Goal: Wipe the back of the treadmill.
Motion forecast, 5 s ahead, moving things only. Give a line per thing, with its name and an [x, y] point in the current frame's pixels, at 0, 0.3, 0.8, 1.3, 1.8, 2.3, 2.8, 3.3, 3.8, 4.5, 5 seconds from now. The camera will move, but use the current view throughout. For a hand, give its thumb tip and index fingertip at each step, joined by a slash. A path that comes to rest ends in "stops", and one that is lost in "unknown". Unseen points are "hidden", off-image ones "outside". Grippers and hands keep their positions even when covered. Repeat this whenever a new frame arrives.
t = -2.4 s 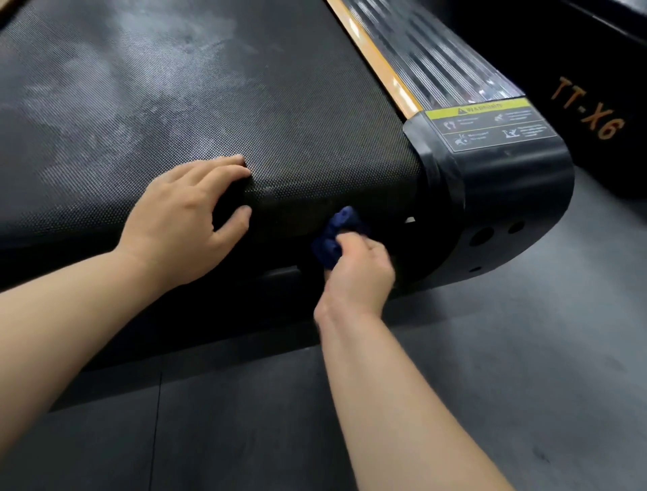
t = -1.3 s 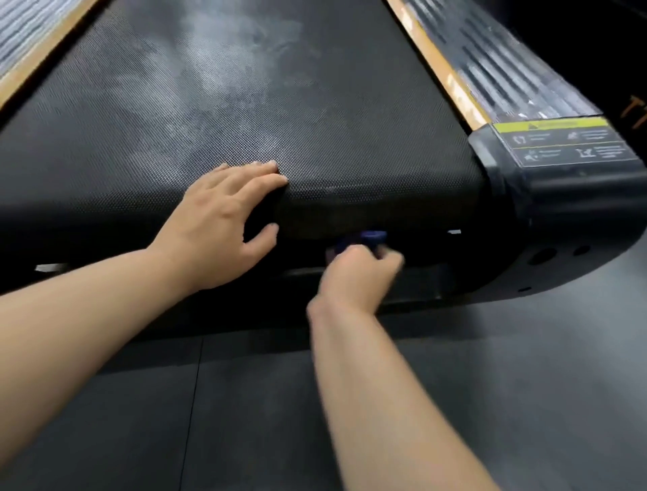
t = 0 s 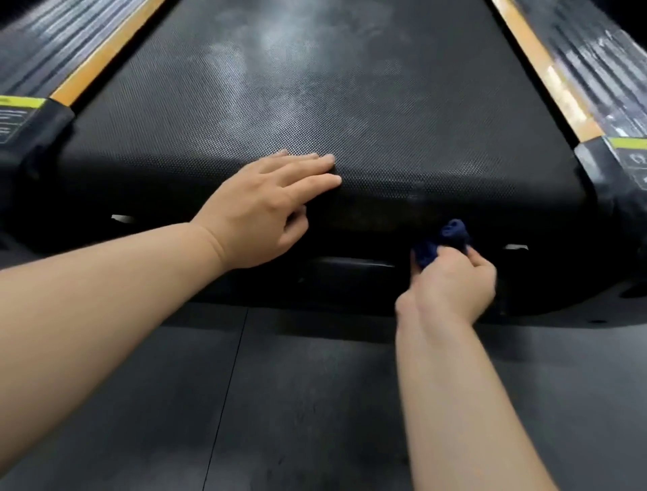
dark blue towel: [443, 243] [355, 242] [358, 245] [293, 243] [283, 244] [342, 249] [351, 248] [323, 239] [317, 233] [289, 235] [157, 222]
left hand: [301, 205]/[332, 174] [304, 198]/[332, 175] [375, 248]/[381, 256] [305, 223]/[304, 215] [273, 233]/[267, 223] [360, 242]/[345, 233] [367, 239]/[348, 229] [333, 234]/[318, 230] [325, 230]/[311, 229] [298, 232]/[291, 230] [186, 222]/[168, 209]
right hand: [430, 250]/[455, 241] [355, 238]/[367, 235] [386, 253]/[370, 234] [360, 134]/[346, 124] [348, 152]/[346, 137] [346, 154]/[344, 133] [346, 156]/[343, 135] [347, 155]/[344, 137] [347, 157]/[345, 136] [289, 162]/[295, 155] [187, 182]/[160, 147]

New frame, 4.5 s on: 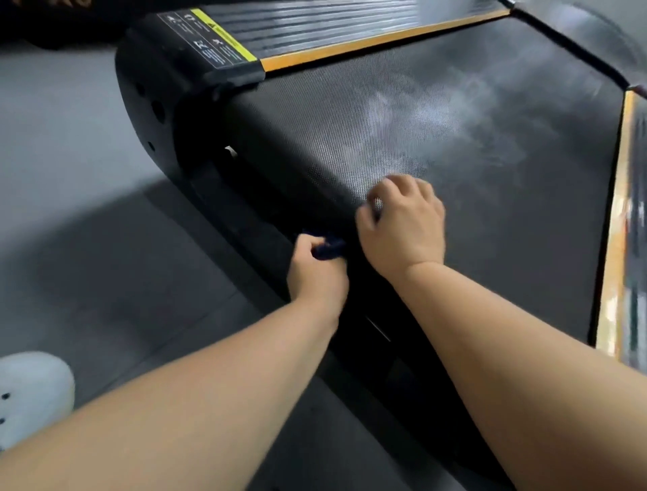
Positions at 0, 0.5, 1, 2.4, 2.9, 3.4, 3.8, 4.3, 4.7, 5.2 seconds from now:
dark blue towel: [329, 248] [256, 174] [218, 149] [248, 178] [249, 169] [236, 165] [323, 248] [248, 171] [264, 196] [242, 177]
left hand: [335, 251]/[332, 246] [272, 188]/[269, 172] [230, 157]/[222, 141] [260, 185]/[268, 181] [247, 156]/[250, 149] [238, 163]/[235, 152] [332, 246]/[332, 239] [257, 176]/[249, 169] [269, 200]/[268, 186] [250, 176]/[249, 165]
right hand: [367, 203]/[374, 202] [295, 166]/[297, 133] [302, 163]/[293, 129] [296, 165]/[293, 132] [345, 207]/[348, 187] [344, 207]/[350, 187] [363, 248]/[365, 220] [344, 296]/[352, 266] [368, 274]/[392, 232] [321, 230]/[345, 170]

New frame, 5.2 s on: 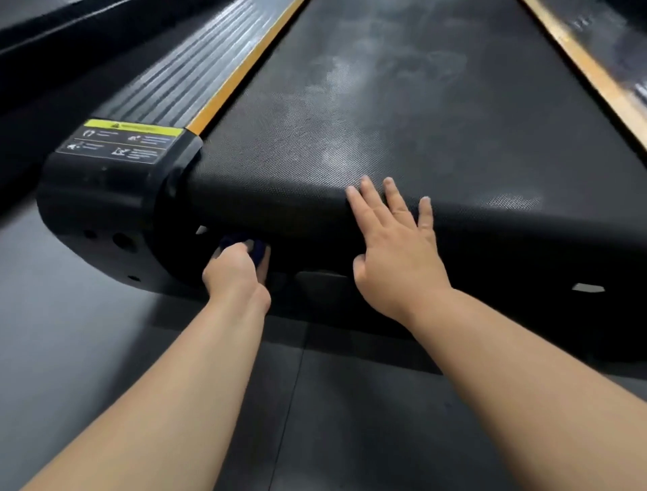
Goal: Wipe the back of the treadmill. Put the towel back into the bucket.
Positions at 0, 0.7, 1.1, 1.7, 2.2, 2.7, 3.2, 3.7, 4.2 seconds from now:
dark blue towel: [245, 248] [306, 255] [424, 278] [581, 306] [517, 296] [528, 294] [503, 208] [482, 178] [524, 180]
left hand: [252, 242]/[243, 232] [312, 252]/[305, 243] [431, 278]/[426, 269] [518, 253]/[550, 248] [489, 252]/[491, 201] [485, 241]/[496, 201] [435, 196]/[463, 191] [447, 153]/[460, 152] [506, 76]/[532, 123]
right hand: [364, 247]/[350, 176] [386, 257]/[371, 200] [471, 269]/[452, 282] [601, 300]/[593, 301] [518, 276]/[513, 275] [527, 290]/[525, 279] [494, 225]/[485, 189] [542, 143]/[509, 146] [545, 128]/[534, 152]

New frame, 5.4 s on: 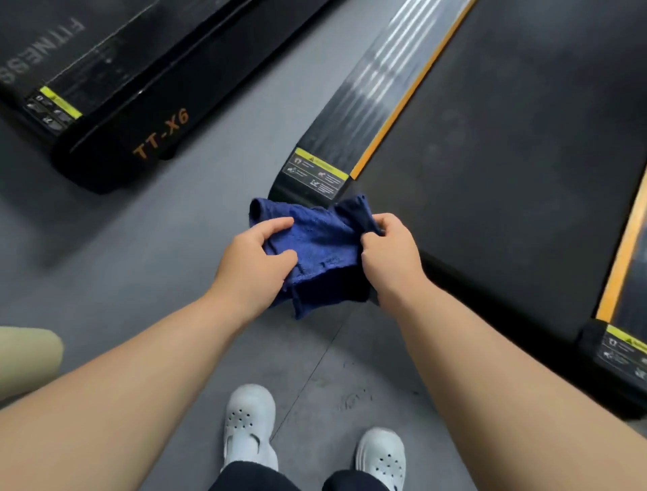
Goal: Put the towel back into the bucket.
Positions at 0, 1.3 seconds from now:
dark blue towel: [315, 251] outside
left hand: [292, 253]/[298, 218] outside
right hand: [373, 242]/[358, 231] outside

